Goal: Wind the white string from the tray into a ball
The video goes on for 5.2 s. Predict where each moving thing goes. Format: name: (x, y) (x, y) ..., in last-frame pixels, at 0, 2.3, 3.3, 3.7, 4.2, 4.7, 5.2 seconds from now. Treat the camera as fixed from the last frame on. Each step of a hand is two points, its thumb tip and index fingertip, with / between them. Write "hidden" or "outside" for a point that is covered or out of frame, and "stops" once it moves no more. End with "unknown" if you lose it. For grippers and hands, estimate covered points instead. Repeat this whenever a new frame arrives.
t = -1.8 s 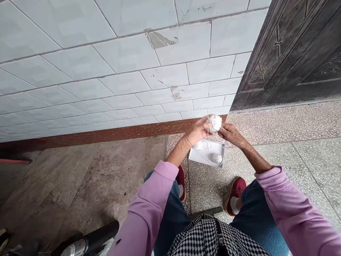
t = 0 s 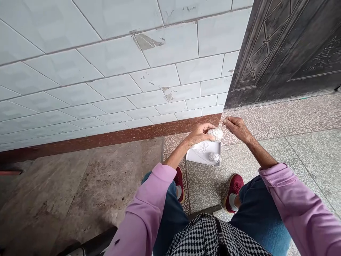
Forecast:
large white string ball: (216, 134) hidden (205, 116) (219, 127) (214, 116) (219, 125) (211, 119)
right hand: (221, 120)/(224, 127) (212, 126)/(224, 129) (213, 129)/(215, 135) (219, 121)/(223, 128) (212, 128)/(212, 134) (223, 116)/(225, 124) (211, 129)/(212, 135)

